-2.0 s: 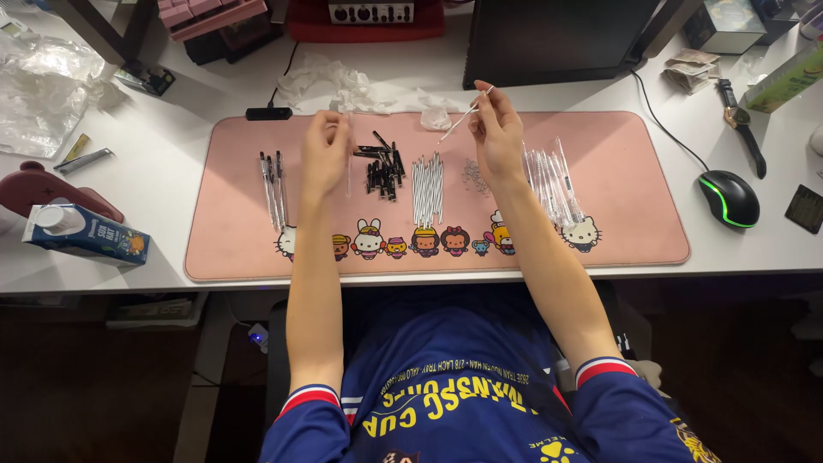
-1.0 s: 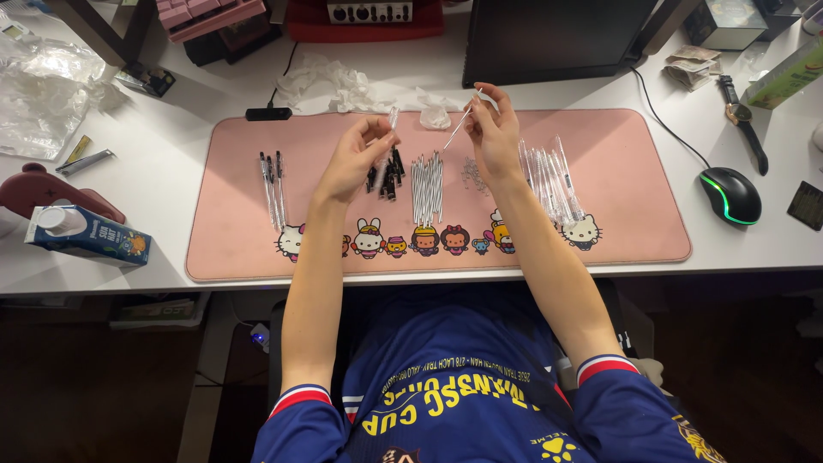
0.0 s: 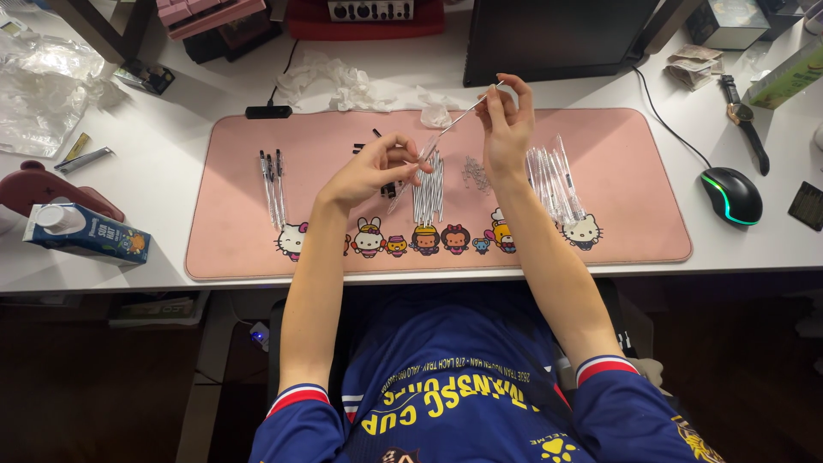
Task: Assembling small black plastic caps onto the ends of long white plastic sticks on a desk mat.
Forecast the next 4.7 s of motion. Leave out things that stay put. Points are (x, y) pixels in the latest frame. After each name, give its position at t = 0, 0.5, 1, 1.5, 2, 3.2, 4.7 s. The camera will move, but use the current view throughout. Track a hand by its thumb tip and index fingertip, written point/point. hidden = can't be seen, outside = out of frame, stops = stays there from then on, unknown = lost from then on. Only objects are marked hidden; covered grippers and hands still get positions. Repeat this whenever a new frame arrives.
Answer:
clear plastic pen barrel: (411, 177) (410, 178) (410, 175) (407, 168) (406, 163) (410, 156) (390, 154)
white pen refill stick: (469, 111) (453, 121) (428, 140) (412, 155) (409, 157) (413, 152) hidden
left hand: (415, 168)/(413, 160) (416, 165)/(414, 158) (416, 166)/(414, 150) (413, 158)/(408, 145) (414, 155)/(406, 143) (417, 159)/(414, 144) (397, 140)/(389, 124)
right hand: (492, 92)/(500, 80) (470, 101)/(476, 86) (440, 117)/(446, 100) (432, 121)/(428, 118) (433, 122)/(425, 118) (444, 112)/(443, 108) (441, 116)/(433, 104)

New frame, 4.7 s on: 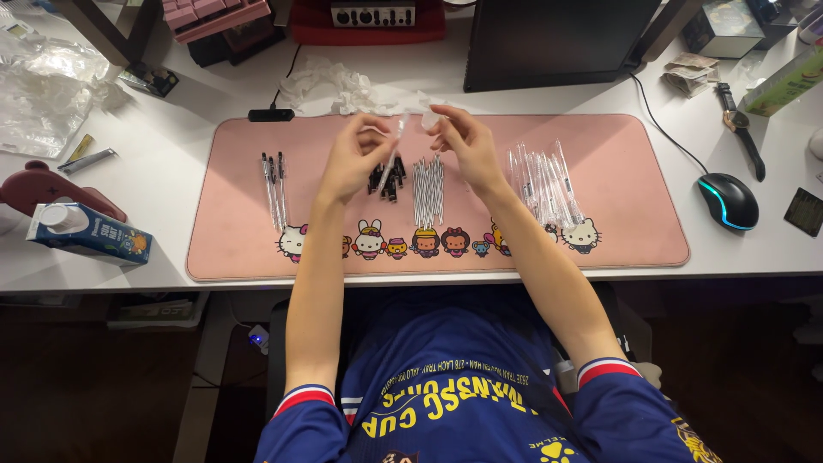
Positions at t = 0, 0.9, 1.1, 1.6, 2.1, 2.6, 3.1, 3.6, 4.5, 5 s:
clear plastic pen barrel: (391, 157) (349, 163) (351, 164) (352, 166) (354, 175) (352, 176) (347, 171) (350, 177) stops
left hand: (398, 144)/(389, 127) (347, 152)/(339, 152) (349, 145)/(336, 139) (346, 152)/(342, 130) (351, 155)/(346, 140) (347, 157)/(346, 141) (349, 153)/(345, 137) (350, 160)/(342, 140) (348, 146)/(342, 139) (348, 138)/(343, 135)
right hand: (441, 120)/(433, 108) (443, 117)/(435, 113) (443, 118)/(435, 114) (441, 118)/(434, 115) (443, 120)/(434, 115) (442, 119)/(434, 115) (441, 120)/(434, 115) (445, 119)/(439, 114) (381, 139)/(390, 133) (384, 135)/(389, 132)

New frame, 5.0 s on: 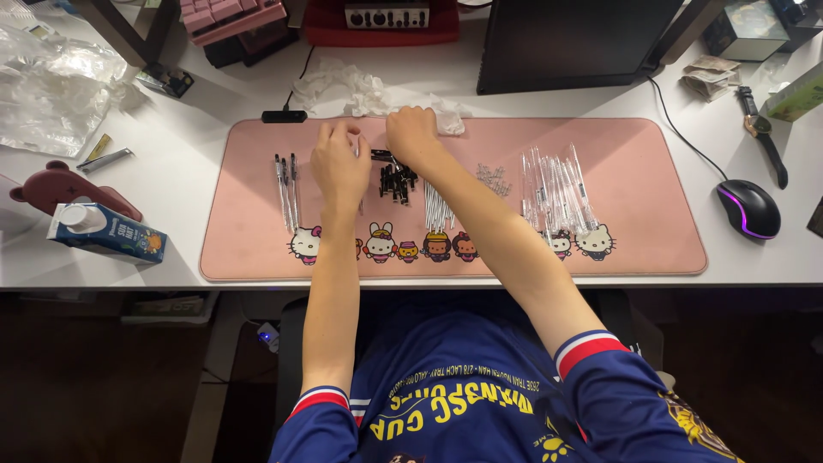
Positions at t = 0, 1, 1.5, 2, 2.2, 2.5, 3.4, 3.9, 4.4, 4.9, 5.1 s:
black pen cap: (391, 133) (391, 106) (405, 122) (412, 110) (418, 113) (421, 131) (422, 129) (427, 134) (408, 117) (403, 125) (413, 140)
small crumpled white tissue: (450, 123) (450, 123) (451, 119) (435, 109) (430, 111) (437, 123) (440, 126) (442, 131) (447, 126) (443, 129) (430, 132)
left hand: (361, 141)/(356, 137) (386, 122)/(387, 124) (394, 131)/(391, 123) (401, 124)/(400, 123) (407, 126)/(406, 127) (417, 140)/(420, 142) (411, 133)/(416, 152) (424, 142)/(421, 145) (392, 121)/(389, 112) (404, 126)/(400, 106) (417, 137)/(406, 125)
right hand: (397, 137)/(401, 134) (388, 110)/(393, 107) (443, 123)/(436, 106) (433, 115)/(428, 105) (426, 123)/(423, 106) (427, 126)/(426, 120) (437, 121)/(434, 122) (433, 127)/(434, 130) (435, 121)/(437, 123) (434, 124)/(434, 125) (421, 139)/(420, 130)

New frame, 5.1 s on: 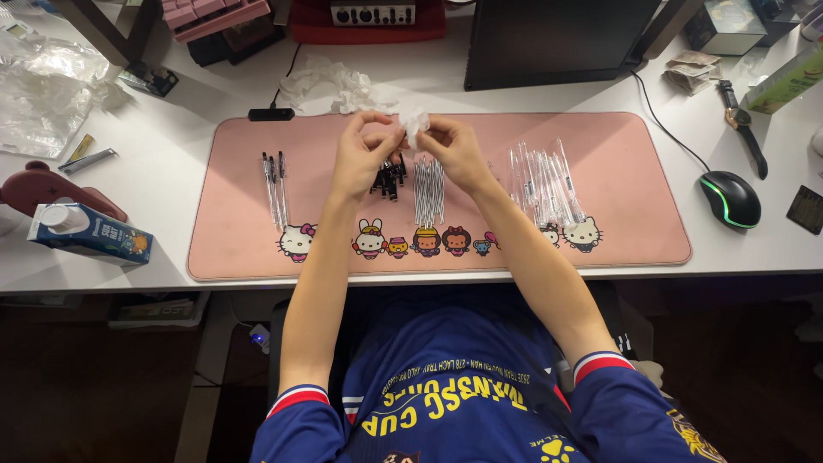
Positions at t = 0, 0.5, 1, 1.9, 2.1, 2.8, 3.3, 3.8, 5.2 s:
left hand: (403, 132)/(392, 120) (404, 132)/(403, 135) (408, 138)/(411, 149) (405, 134)/(407, 153) (412, 138)/(409, 143) (400, 133)/(405, 149) (397, 130)/(406, 151) (407, 141)/(402, 141) (390, 122)/(396, 139)
right hand: (407, 134)/(406, 125) (408, 136)/(410, 131) (413, 132)/(415, 127) (418, 128)/(421, 128) (418, 127)/(421, 126) (418, 127)/(421, 127) (419, 126)/(421, 126) (419, 126)/(421, 127) (421, 117)/(419, 110)

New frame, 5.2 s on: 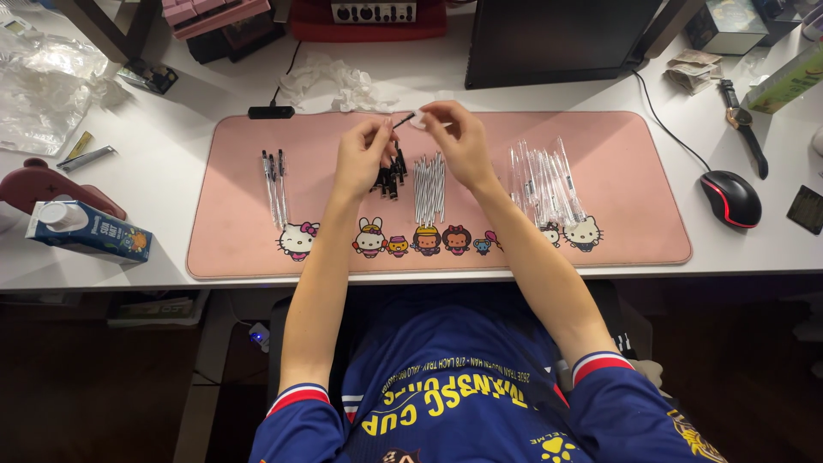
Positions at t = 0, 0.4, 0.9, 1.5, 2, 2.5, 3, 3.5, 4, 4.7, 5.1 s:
clear plastic pen barrel: hidden hidden (349, 188) (346, 178) (383, 163) (405, 170) stops
black pen cap: (404, 120) (412, 129) (423, 128) (425, 127) (434, 119) stops
left hand: (390, 121)/(397, 138) (404, 129)/(409, 142) (341, 121)/(338, 128) (344, 149)/(328, 151) (392, 137)/(397, 132) (415, 153)/(421, 144) (413, 153)/(420, 146) (413, 150)/(421, 145) stops
right hand: (422, 116)/(420, 108) (420, 121)/(422, 111) (431, 112)/(435, 102) (433, 109)/(437, 102) (445, 101)/(446, 95) (449, 101)/(449, 92) (450, 102)/(449, 93) (442, 105)/(441, 98) stops

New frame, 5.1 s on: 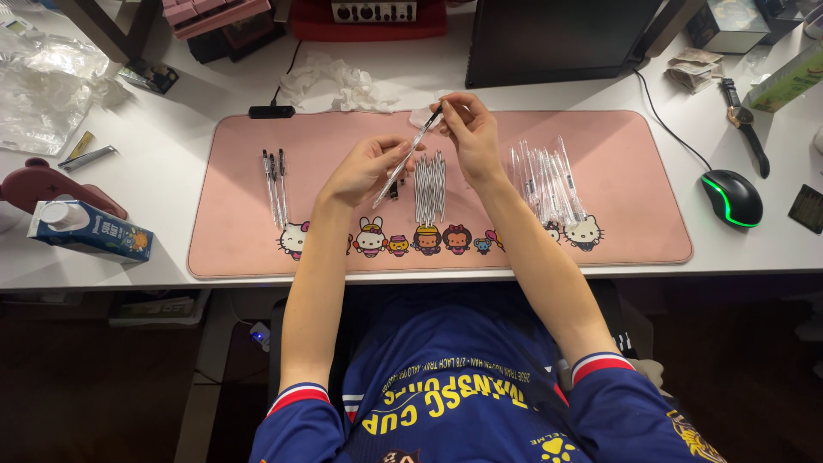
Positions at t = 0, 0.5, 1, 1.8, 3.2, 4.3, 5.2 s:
clear plastic pen barrel: (400, 166) (398, 165) (398, 166) (399, 170) (412, 156) stops
black pen cap: (433, 117) (430, 119) (422, 129) (422, 129) (426, 111) stops
right hand: (444, 104)/(443, 97) (438, 107)/(437, 101) (429, 114)/(427, 107) (426, 120)/(423, 112) (418, 126)/(429, 93) stops

